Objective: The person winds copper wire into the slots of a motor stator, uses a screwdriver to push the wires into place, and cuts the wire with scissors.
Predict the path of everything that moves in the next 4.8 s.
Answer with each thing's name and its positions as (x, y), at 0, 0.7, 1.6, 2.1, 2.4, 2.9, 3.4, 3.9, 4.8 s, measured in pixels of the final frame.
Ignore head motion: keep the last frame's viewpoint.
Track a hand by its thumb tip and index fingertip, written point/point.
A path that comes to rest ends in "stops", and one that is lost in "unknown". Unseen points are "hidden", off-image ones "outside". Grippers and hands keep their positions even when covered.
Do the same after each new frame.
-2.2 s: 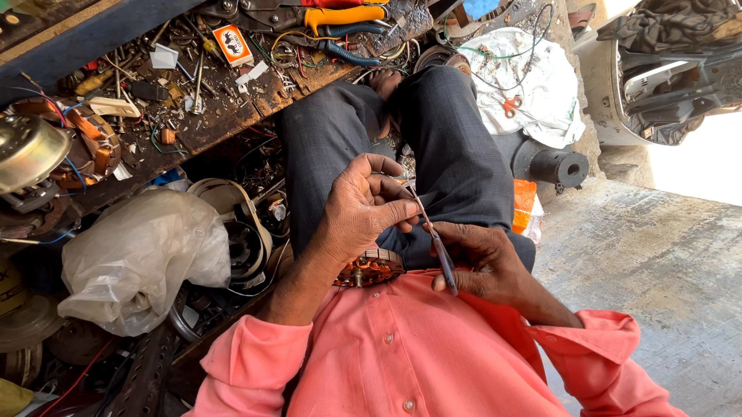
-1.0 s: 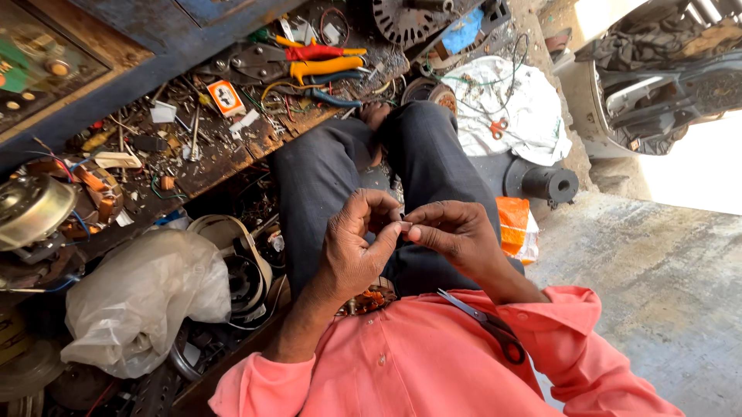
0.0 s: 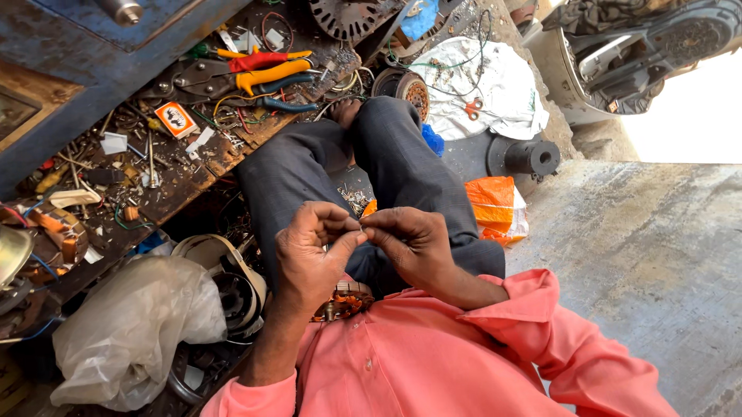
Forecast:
motor stator with copper windings and shaft: (343, 301) (325, 294) (323, 291) (322, 288) (321, 287) (322, 283) (319, 286) (324, 290) (322, 293)
small white insulation paper piece: (362, 229) (279, 287) (316, 295) (318, 293) (319, 292) (321, 286) (317, 293) (324, 292) hidden
left hand: (361, 232)/(344, 218) (277, 291)/(270, 284) (313, 309)/(309, 298) (318, 313)/(314, 295) (321, 313)/(315, 294) (329, 303)/(322, 288) (316, 295)/(300, 274) (313, 295)/(304, 278) (303, 309)/(305, 296)
right hand: (370, 231)/(366, 224) (339, 310)/(324, 277) (340, 299)/(327, 284) (330, 302)/(328, 284) (330, 302)/(327, 283) (332, 297)/(328, 278) (332, 296)/(321, 279) (335, 292)/(326, 281) (336, 286)/(334, 276)

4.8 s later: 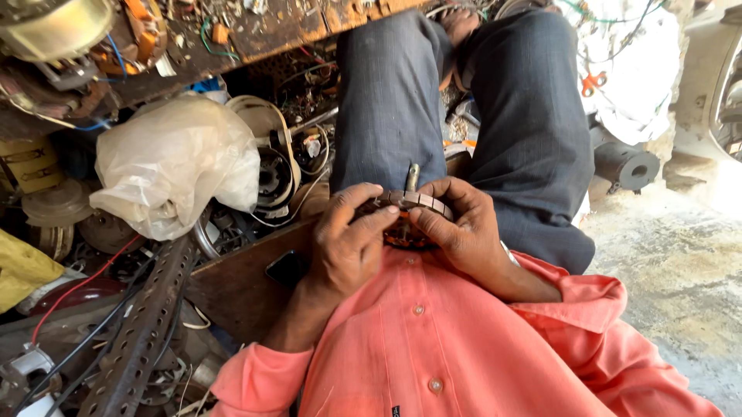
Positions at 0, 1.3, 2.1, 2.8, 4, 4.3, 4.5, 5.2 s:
motor stator with copper windings and shaft: (406, 213) (403, 198) (406, 189) (411, 182) (417, 204) (430, 204) (408, 206) (393, 205)
blue-handled screwdriver: hidden hidden (340, 245) (375, 249) (366, 174) (420, 175) (402, 262) (320, 186)
right hand: (417, 212)/(417, 201) (410, 209)/(411, 180) (407, 202)/(408, 176) (407, 199)/(409, 174) (424, 215)/(407, 192) (419, 215)/(409, 196) (415, 216)/(404, 196) (406, 214)/(396, 196)

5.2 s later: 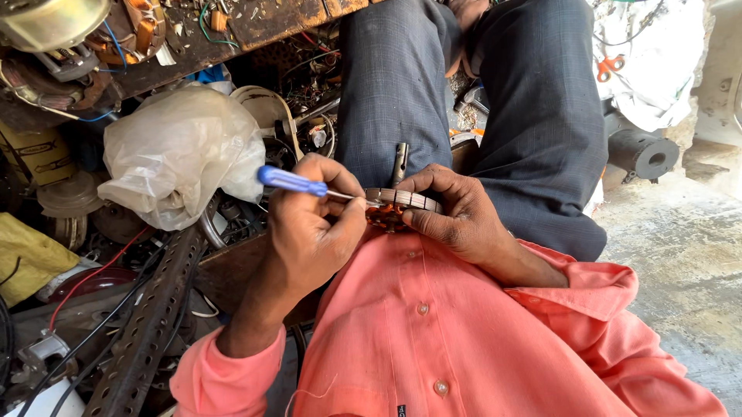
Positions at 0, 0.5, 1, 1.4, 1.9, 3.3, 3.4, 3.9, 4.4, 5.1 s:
motor stator with copper windings and shaft: (392, 206) (393, 205) (398, 208) (415, 205) (424, 209) (408, 229) (399, 236) (407, 226) (407, 230) (408, 219)
blue-handled screwdriver: (315, 189) (367, 276) (297, 228) (383, 184) (430, 188) (344, 242) (340, 211) (386, 158) (397, 158) (391, 144)
left hand: (360, 199)/(349, 191) (385, 232)/(379, 236) (372, 218)/(359, 211) (407, 198)/(400, 193) (409, 204)/(416, 187) (365, 230)/(376, 233) (369, 222)/(366, 221) (401, 217)/(367, 203) (403, 219)/(373, 200) (399, 199)/(373, 194)
right hand: (406, 215)/(395, 197) (404, 215)/(397, 195) (412, 216)/(404, 198) (412, 218)/(405, 199) (411, 217)/(405, 204) (424, 214)/(408, 201) (420, 224)/(404, 212) (425, 227)/(413, 213) (426, 231)/(415, 217) (426, 216)/(422, 200)

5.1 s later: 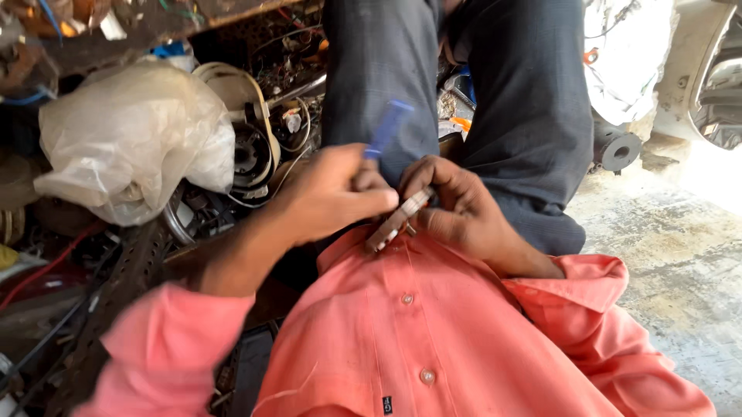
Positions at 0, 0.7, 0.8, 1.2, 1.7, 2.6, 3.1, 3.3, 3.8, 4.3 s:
motor stator with copper windings and shaft: (398, 221) (389, 196) (392, 195) (405, 199) (388, 195) (398, 185) (386, 222) (421, 284) (413, 205) (422, 210)
blue-handled screwdriver: (380, 139) (384, 143) (396, 151) (414, 180) (252, 162) (322, 140) (386, 109) (489, 162) (276, 188) (361, 187)
left hand: (388, 200)/(360, 193) (372, 199)/(350, 179) (374, 192)/(356, 179) (381, 193)/(374, 192) (311, 191)/(297, 171) (383, 162)/(352, 155) (392, 152)/(397, 158) (453, 181)/(473, 194) (330, 197)/(332, 187) (406, 203)/(392, 188)
right hand: (417, 218)/(414, 201) (399, 213)/(384, 181) (398, 212)/(384, 181) (398, 206)/(388, 181) (426, 202)/(407, 172) (441, 212)/(437, 174) (462, 294)/(469, 235) (440, 287)/(439, 241) (411, 226)/(407, 192) (426, 224)/(413, 200)

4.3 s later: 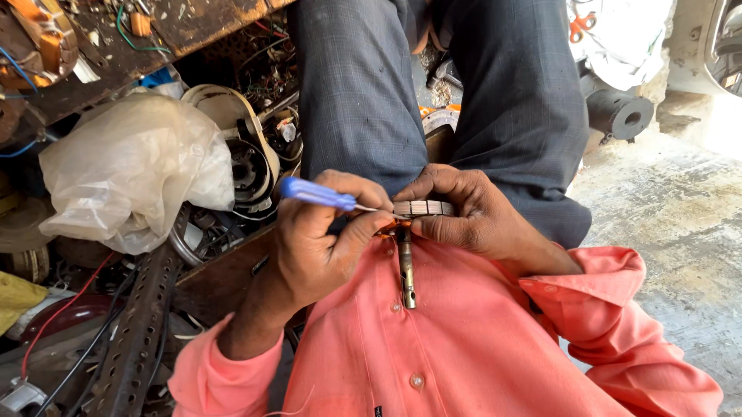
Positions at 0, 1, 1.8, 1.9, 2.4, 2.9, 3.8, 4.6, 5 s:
motor stator with copper windings and shaft: (408, 215) (401, 219) (399, 217) (394, 219) (393, 214) (394, 211) (397, 211) (401, 201) (399, 222)
blue-handled screwdriver: (339, 202) (345, 287) (287, 237) (281, 229) (309, 206) (376, 302) (397, 196) (402, 179) (291, 14)
left hand: (385, 212)/(369, 199) (383, 247)/(372, 242) (351, 230)/(336, 228) (335, 221)/(319, 213) (350, 209)/(338, 208) (389, 262)/(383, 249) (383, 219)/(381, 197) (393, 220)/(377, 192) (274, 49)/outside
right hand: (413, 230)/(399, 207) (402, 234)/(391, 215) (406, 230)/(397, 211) (405, 229)/(395, 210) (398, 227)/(387, 208) (407, 225)/(398, 206) (408, 228)/(397, 200) (408, 219)/(406, 199) (411, 226)/(404, 211)

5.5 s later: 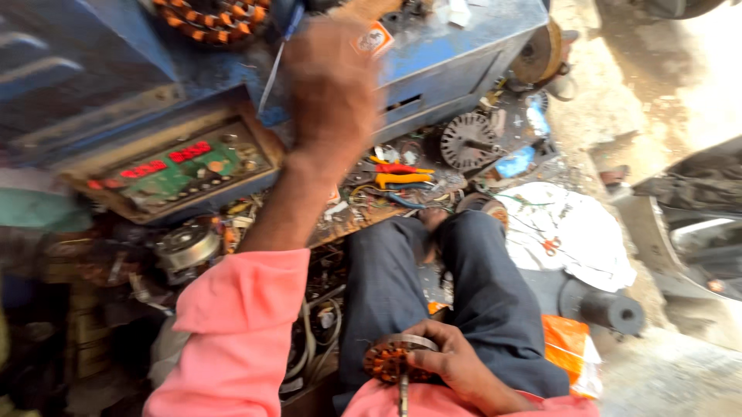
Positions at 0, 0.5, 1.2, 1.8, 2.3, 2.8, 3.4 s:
dark-handled scissors: hidden hidden hidden (529, 413) (466, 339) (449, 336) (456, 332)
left hand: (378, 64)/(369, 25) (418, 69)/(429, 50) (433, 295)/(435, 287) (430, 292)/(428, 285) stops
right hand: (411, 356)/(403, 342) (411, 361)/(405, 346) (421, 368)/(416, 331) outside/(529, 396) (465, 381)/(460, 324) (444, 376)/(440, 320) (456, 366)/(451, 318)

